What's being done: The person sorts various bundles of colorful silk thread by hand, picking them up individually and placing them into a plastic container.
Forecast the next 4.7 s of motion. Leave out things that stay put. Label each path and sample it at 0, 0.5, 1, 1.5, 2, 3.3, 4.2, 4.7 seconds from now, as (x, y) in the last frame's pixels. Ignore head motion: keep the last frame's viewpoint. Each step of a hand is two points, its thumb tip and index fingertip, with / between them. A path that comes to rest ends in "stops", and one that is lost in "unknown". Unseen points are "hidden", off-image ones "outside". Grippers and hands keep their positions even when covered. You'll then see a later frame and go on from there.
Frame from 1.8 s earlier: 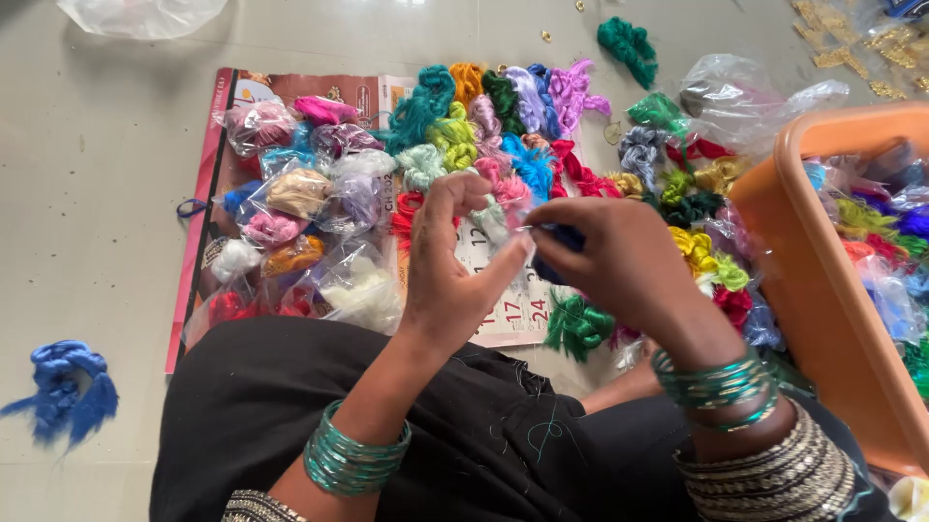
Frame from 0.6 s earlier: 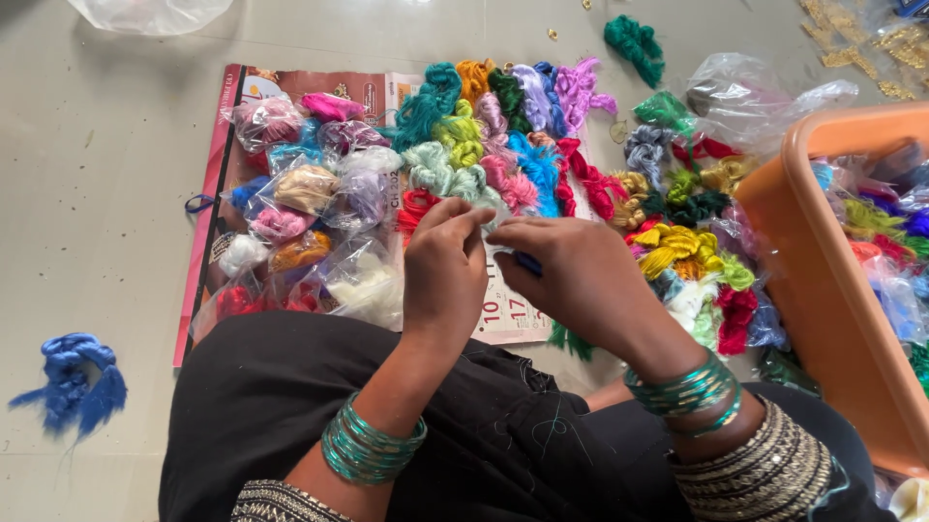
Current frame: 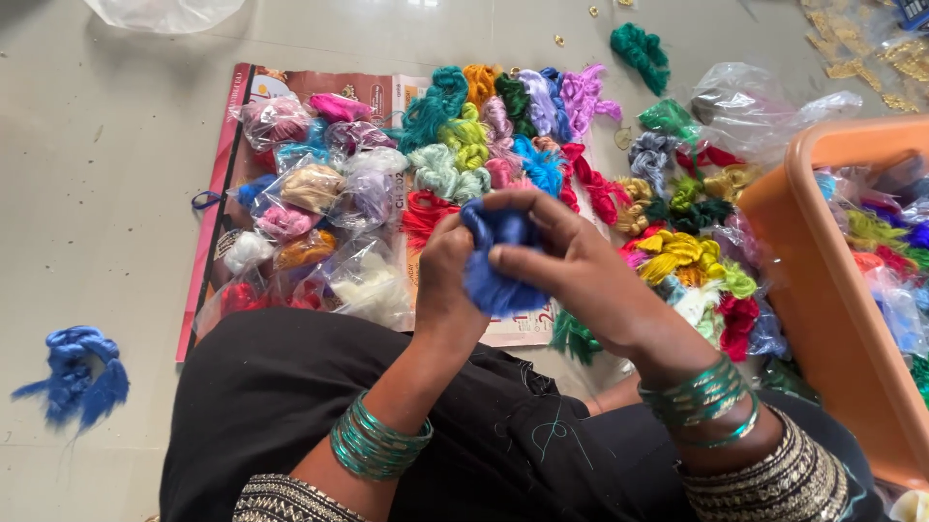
dark blue silk thread bundle: (501, 258) (514, 277) (513, 274) (512, 271) (515, 261) (534, 243) (534, 262) (508, 259)
small clear plastic bag: (467, 218) (490, 216) (482, 218) (483, 217) (488, 224) (497, 192) (495, 220) (491, 218)
left hand: (502, 252)/(497, 235) (486, 260)/(493, 202) (480, 245)/(488, 208) (484, 258)/(490, 209) (485, 261)/(489, 222) (497, 242)/(495, 198) (504, 265)/(512, 217) (494, 259)/(499, 203)
right hand: (504, 244)/(490, 205) (511, 258)/(507, 223) (497, 263)/(482, 231) (504, 261)/(491, 226) (504, 247)/(517, 225) (521, 222)/(518, 205) (527, 220)/(529, 225) (523, 240)/(505, 223)

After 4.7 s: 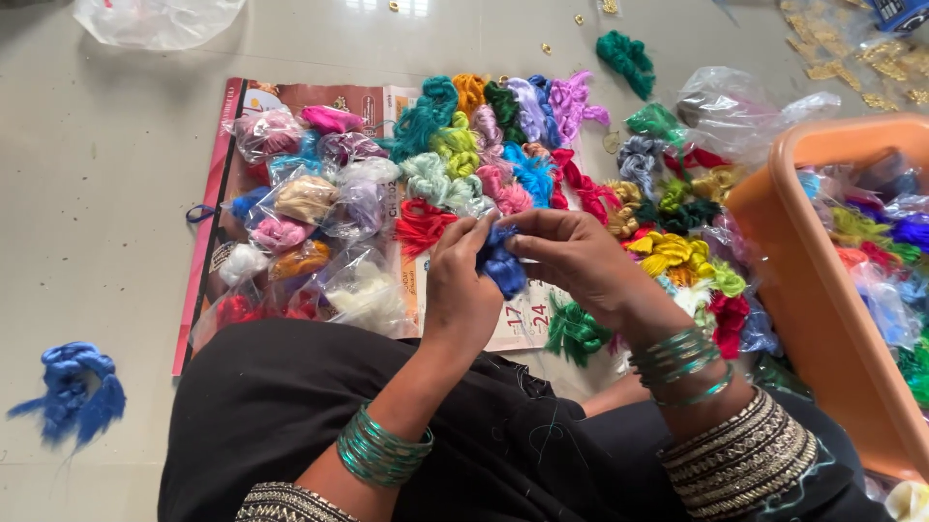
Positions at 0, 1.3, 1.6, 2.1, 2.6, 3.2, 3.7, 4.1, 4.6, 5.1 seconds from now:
dark blue silk thread bundle: (502, 262) (500, 246) (495, 241) (499, 246) (503, 268) (476, 239) (478, 250) (461, 199) (465, 159) (468, 164)
small clear plastic bag: (485, 222) (487, 231) (488, 232) (491, 239) (501, 265) (476, 239) (478, 250) (461, 199) (465, 159) (468, 164)
left hand: (489, 262)/(493, 208) (493, 277)/(499, 221) (493, 281)/(499, 226) (489, 286)/(515, 232) (491, 287)/(512, 240) (491, 283)/(514, 241) (486, 258)/(470, 233) (489, 244)/(462, 202) (507, 270)/(495, 260) (514, 287)/(504, 266)
right hand: (517, 243)/(498, 227) (509, 237)/(500, 229) (501, 233)/(509, 238) (522, 254)/(507, 224) (508, 255)/(509, 254) (506, 259)/(513, 258) (483, 248)/(470, 232) (472, 181)/(470, 187) (462, 167)/(480, 126) (455, 184)/(466, 157)

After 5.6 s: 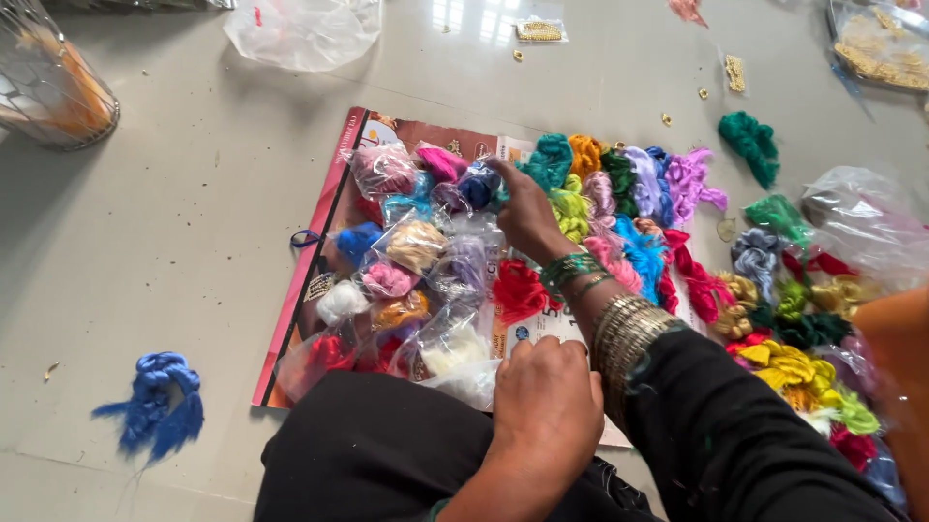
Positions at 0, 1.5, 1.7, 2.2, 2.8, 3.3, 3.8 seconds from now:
small clear plastic bag: hidden hidden hidden hidden hidden (598, 358) (642, 375)
left hand: (598, 377)/(577, 371) (548, 456)/(544, 440) (555, 444)/(553, 434) (556, 429)/(553, 424) (555, 423)/(556, 413) (604, 360)/(614, 351) (640, 360)/(636, 359)
right hand: (507, 207)/(490, 161) (641, 477)/(645, 472) (657, 471)/(646, 457) (650, 483)/(651, 472) (659, 397)/(662, 392) (703, 399)/(688, 403) (670, 400)/(655, 361)

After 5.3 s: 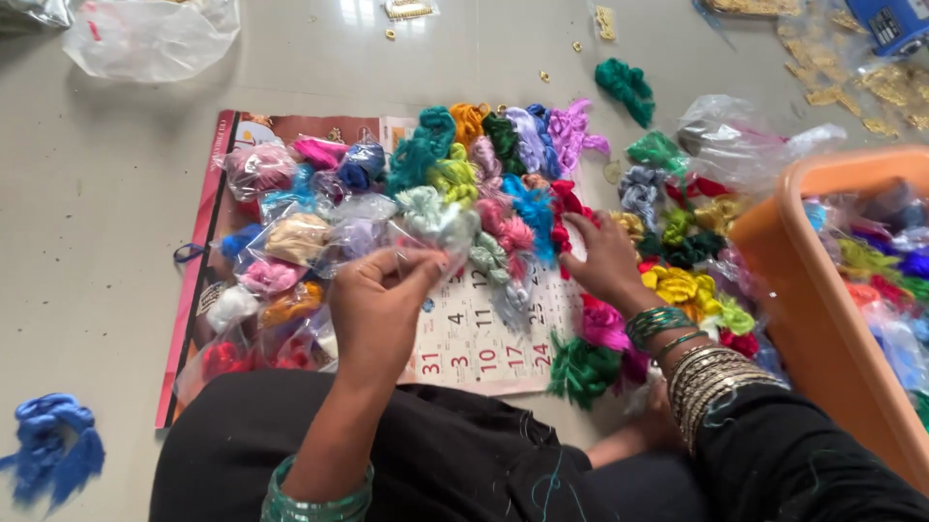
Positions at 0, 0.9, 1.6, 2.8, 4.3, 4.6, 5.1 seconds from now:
small clear plastic bag: (436, 241) (461, 263) (460, 262) (467, 287) (500, 276) (508, 293) (528, 325)
bright turquoise silk thread bundle: (531, 213) (536, 207) (539, 255) (568, 261) (599, 274) (559, 303) (543, 284)
crimson silk thread bundle: (569, 215) (614, 267) stops
left hand: (438, 260)/(440, 253) (463, 277)/(461, 280) (464, 280)/(461, 279) (479, 293)/(476, 294) (487, 281)/(485, 274) (499, 286)/(513, 287) (554, 332)/(555, 325)
right hand: (565, 255)/(569, 217) (538, 242)/(537, 215) (541, 281)/(521, 220) (590, 225)/(586, 210) (643, 291)/(611, 265) (603, 294)/(562, 273) (563, 257)/(529, 254)

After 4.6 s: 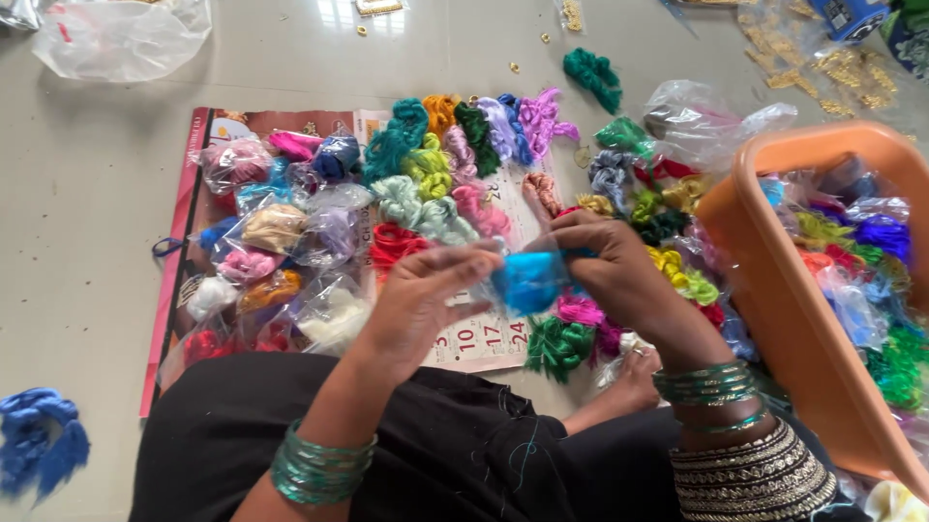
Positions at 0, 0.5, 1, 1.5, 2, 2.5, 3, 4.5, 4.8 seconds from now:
small clear plastic bag: (482, 268) (504, 301) (484, 267) (485, 261) (488, 274) (482, 303) (485, 273) (442, 273) (426, 267)
bright turquoise silk thread bundle: (533, 280) (516, 262) (630, 269) (564, 288) (552, 312) (551, 335) (552, 320) (500, 364) (577, 307)
left hand: (473, 261)/(487, 262) (528, 306)/(529, 300) (493, 273)/(493, 268) (486, 265)/(475, 256) (494, 278)/(495, 255) (486, 267)/(496, 264) (507, 279)/(444, 229) (406, 231)/(437, 244) (372, 224)/(423, 243)
right hand: (572, 269)/(533, 251) (532, 234)/(503, 234) (625, 256)/(576, 219) (554, 281)/(513, 257) (524, 276)/(511, 281) (509, 308)/(494, 312) (507, 285)/(493, 218) (462, 334)/(430, 260) (571, 236)/(541, 234)

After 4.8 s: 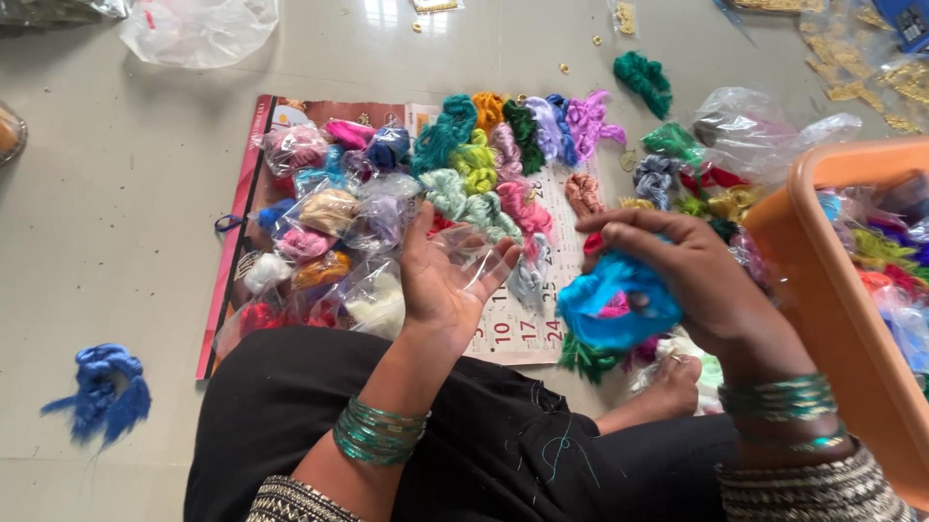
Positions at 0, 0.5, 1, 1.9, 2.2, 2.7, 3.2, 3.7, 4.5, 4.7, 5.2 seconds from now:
small clear plastic bag: (467, 254) (462, 251) (464, 256) (479, 270) (465, 265) (465, 258) (465, 261) (468, 255) (472, 256) (477, 262) (529, 254)
bright turquoise silk thread bundle: (617, 302) (482, 314) (486, 335) (622, 248) (612, 266) (544, 277) (563, 294) (579, 279) (534, 308) (535, 296) (580, 281)
left hand: (419, 208)/(465, 231) (406, 217)/(457, 237) (398, 218)/(455, 240) (419, 230)/(478, 250) (401, 229)/(459, 241) (406, 219)/(461, 233) (418, 216)/(468, 235) (430, 212)/(467, 230) (429, 210)/(459, 219) (435, 214)/(462, 233) (541, 285)/(522, 195)
right hand: (616, 229)/(585, 227) (481, 278)/(464, 265) (471, 334)/(460, 287) (633, 200)/(609, 194) (598, 227)/(583, 225) (544, 275)/(530, 220) (569, 244)/(546, 236) (591, 229)/(571, 232) (512, 296)/(518, 259) (507, 286)/(524, 236) (569, 263)/(575, 256)

